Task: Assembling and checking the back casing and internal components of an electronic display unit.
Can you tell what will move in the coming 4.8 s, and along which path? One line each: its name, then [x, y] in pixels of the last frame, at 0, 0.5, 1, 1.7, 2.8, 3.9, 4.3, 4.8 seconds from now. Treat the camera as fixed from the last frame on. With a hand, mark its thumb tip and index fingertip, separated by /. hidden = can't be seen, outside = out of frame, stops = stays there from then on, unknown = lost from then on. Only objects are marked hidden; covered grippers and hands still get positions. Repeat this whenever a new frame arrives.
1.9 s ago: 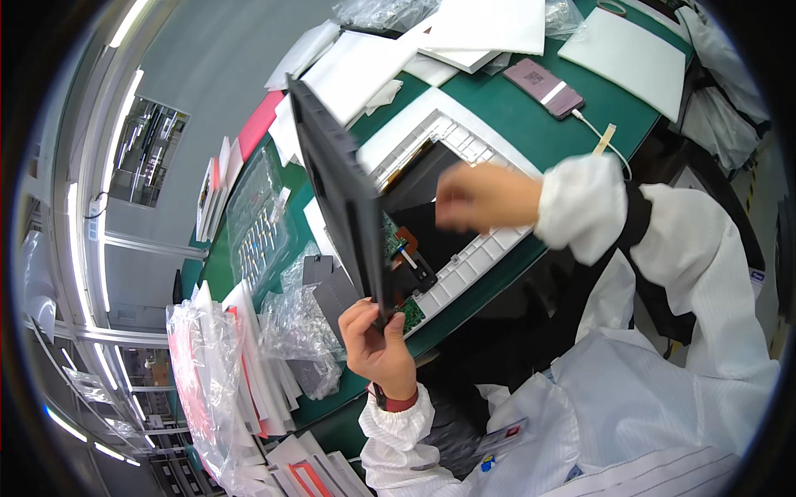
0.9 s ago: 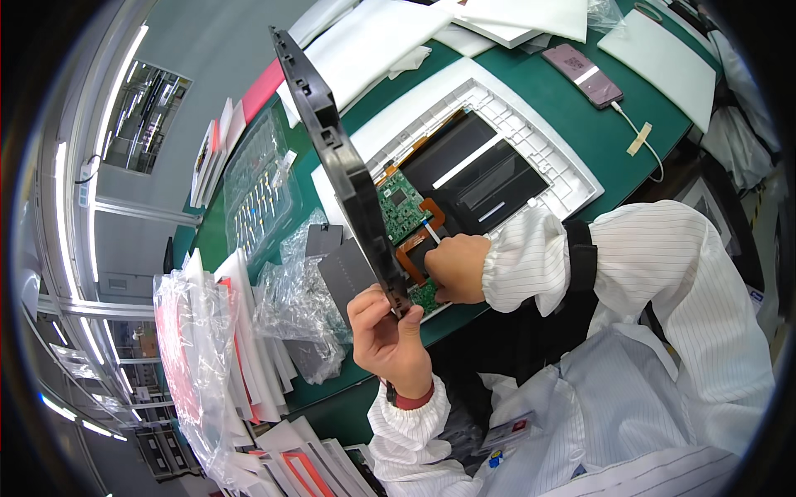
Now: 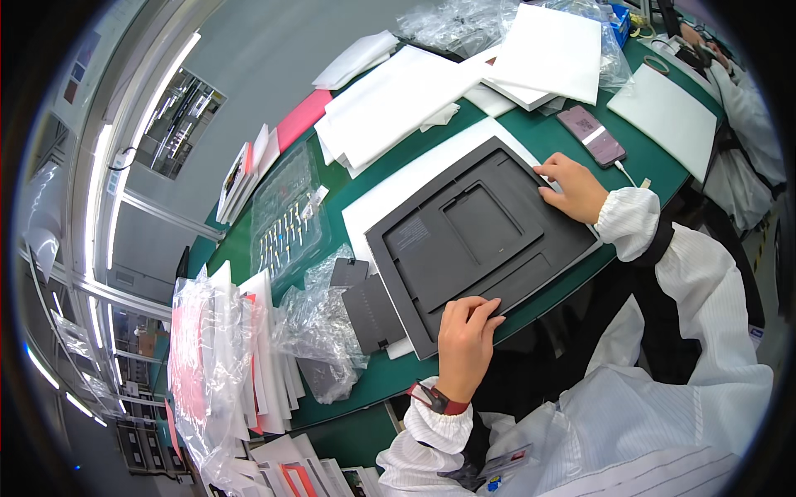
small black cover plate: [371, 313] [371, 313] [378, 310] [351, 308] [472, 216] [482, 228] stops
left hand: [499, 317]/[496, 302] [493, 322]/[492, 306] [393, 330]/[362, 297] [338, 318]/[329, 315] [453, 211]/[438, 185] [451, 223]/[420, 199] [449, 224]/[419, 199] [445, 222]/[414, 197]
right hand: [545, 190]/[540, 173] [542, 200]/[536, 179] [534, 193]/[530, 164] [512, 214]/[505, 191] [494, 225]/[459, 167] [475, 203]/[459, 167] stops

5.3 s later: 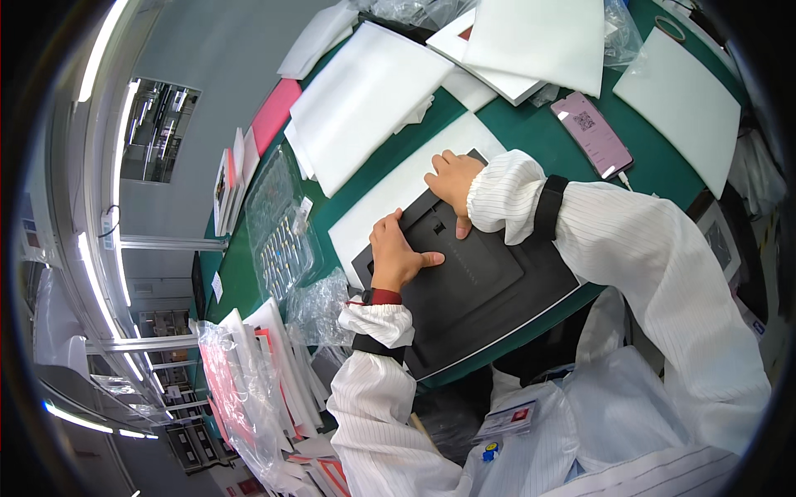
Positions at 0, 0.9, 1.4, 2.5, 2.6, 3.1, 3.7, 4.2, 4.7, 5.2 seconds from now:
black back casing: [468, 280] [468, 280] [468, 280] [448, 286] [423, 292] hidden hidden hidden hidden hidden
white-framed display panel: [512, 333] [512, 333] [512, 333] [467, 338] [434, 332] [355, 193] [357, 194] [411, 209] [435, 199] [427, 195]
small black cover plate: [463, 257] [456, 248] [455, 251] [450, 268] [424, 274] hidden hidden hidden hidden hidden
left hand: [441, 260]/[395, 213] [445, 269]/[422, 239] [466, 287]/[448, 256] [395, 364]/[385, 348] [341, 352]/[332, 333] [318, 269]/[311, 257] [310, 270]/[309, 259] [329, 258]/[344, 261] [357, 240]/[367, 249] [352, 241]/[357, 238]
right hand: [465, 231]/[442, 182] [493, 250]/[469, 215] [488, 261]/[469, 233] [544, 288]/[541, 275] [532, 263]/[526, 247] [395, 82]/[394, 74] [446, 116]/[428, 96] [462, 101]/[468, 104] [479, 119]/[488, 121] [469, 108]/[466, 94]

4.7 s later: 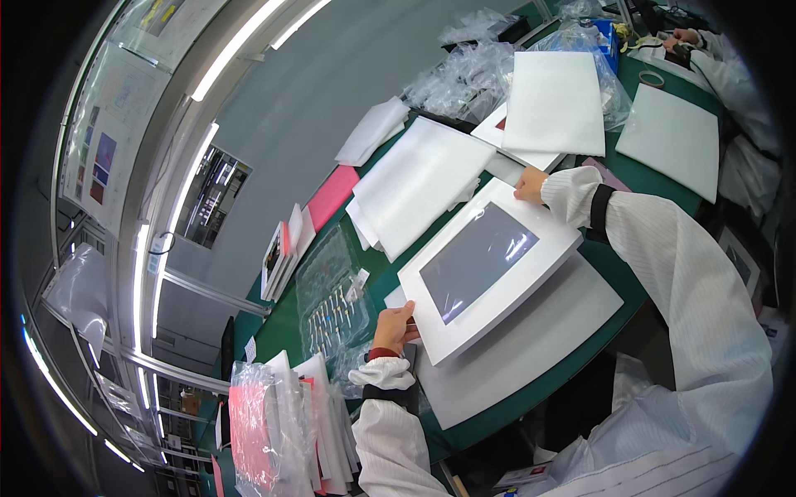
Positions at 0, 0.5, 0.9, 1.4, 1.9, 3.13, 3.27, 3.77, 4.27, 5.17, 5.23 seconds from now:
white-framed display panel: [483, 263] [477, 258] [478, 258] [474, 256] [459, 244] stops
large clear plastic bag: [261, 429] [261, 429] [261, 429] [261, 429] [261, 429] [261, 429] [261, 429] [270, 432] [243, 409] [415, 289] [462, 267]
left hand: [411, 301]/[418, 312] [407, 301]/[410, 301] [425, 322]/[428, 326] [431, 329]/[429, 327] [423, 314]/[418, 311] [490, 399]/[482, 373] [484, 404]/[473, 380] [312, 446]/[281, 428] [263, 450]/[250, 439] [433, 396]/[445, 372] [462, 387]/[482, 364]
right hand: [516, 194]/[523, 195] [508, 183]/[504, 173] [548, 216]/[544, 205] [546, 219]/[549, 220] [527, 212]/[530, 212] [581, 323]/[564, 305] [581, 330]/[563, 310] [578, 343]/[562, 320] [576, 345]/[559, 322] [556, 365]/[527, 303] [538, 349]/[514, 292]

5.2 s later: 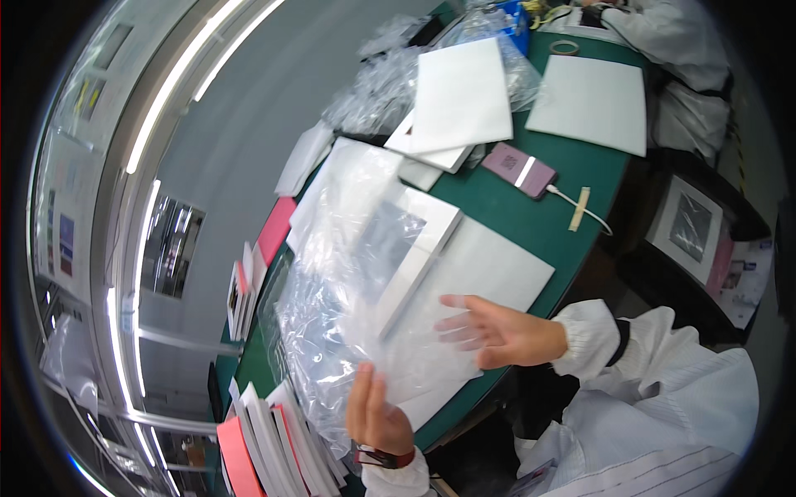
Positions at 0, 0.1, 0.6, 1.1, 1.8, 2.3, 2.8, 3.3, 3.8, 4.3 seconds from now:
large clear plastic bag: [346, 304] [382, 277] [412, 274] [429, 279] [531, 142] [605, 98] [612, 114] stops
left hand: [374, 400]/[378, 376] [399, 388]/[411, 365] [429, 388]/[379, 372] [389, 408]/[366, 380] [495, 364]/[509, 352] [488, 344]/[480, 327] [483, 345]/[480, 329] [448, 340]/[444, 330] [450, 362]/[438, 352] [433, 345]/[429, 339]
right hand: [472, 357]/[447, 300] [449, 345]/[431, 292] [401, 339]/[381, 323] [418, 343]/[396, 325] [545, 155]/[531, 122] [633, 99]/[636, 105] [671, 142]/[664, 157] [609, 273]/[602, 267] [477, 449]/[419, 438] [490, 323]/[508, 316]

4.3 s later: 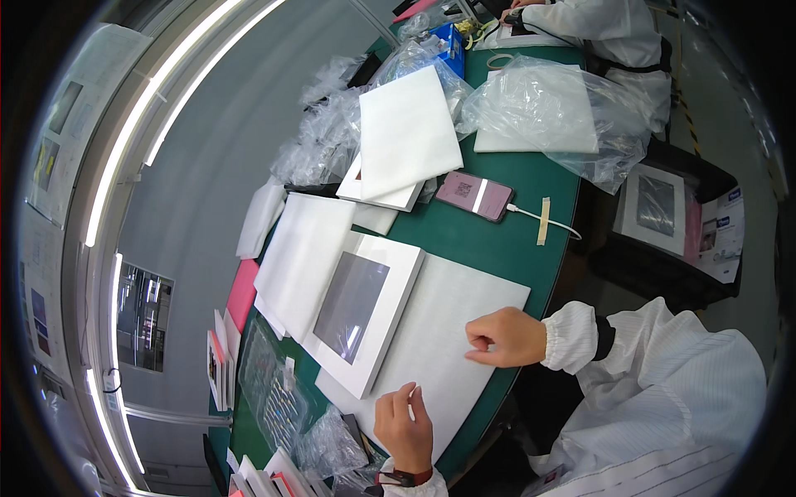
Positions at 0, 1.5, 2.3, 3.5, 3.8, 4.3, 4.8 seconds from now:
left hand: [417, 393]/[412, 388] [433, 387]/[431, 384] [434, 385]/[432, 383] [424, 387]/[421, 384] [345, 393]/[332, 387] [347, 377]/[349, 374] [350, 387]/[351, 380]
right hand: [471, 360]/[488, 348] [486, 332]/[512, 332] [490, 330]/[514, 329] [487, 335]/[505, 330] [447, 279]/[441, 263] [405, 242]/[417, 237] [387, 241]/[396, 238]

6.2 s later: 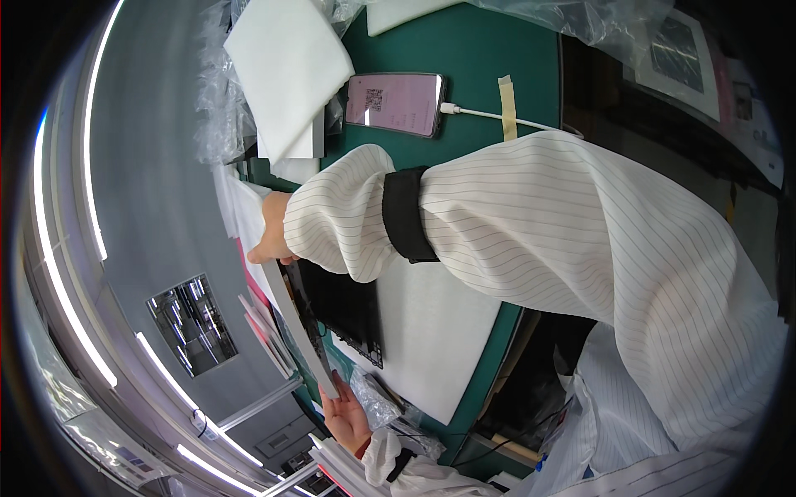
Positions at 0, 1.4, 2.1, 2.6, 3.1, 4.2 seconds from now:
white-framed display panel: [296, 321] [331, 291] [329, 286] [401, 339] [386, 368] [352, 440]
left hand: [323, 393]/[325, 378] [375, 365]/[354, 355] [355, 355]/[358, 345] [434, 398]/[427, 381] [480, 394]/[425, 390] [449, 431]/[444, 424]
right hand: [332, 389]/[320, 377] [356, 212]/[368, 195] [352, 210]/[362, 188] [517, 256]/[518, 235] [504, 283]/[503, 246] [369, 368]/[370, 360]

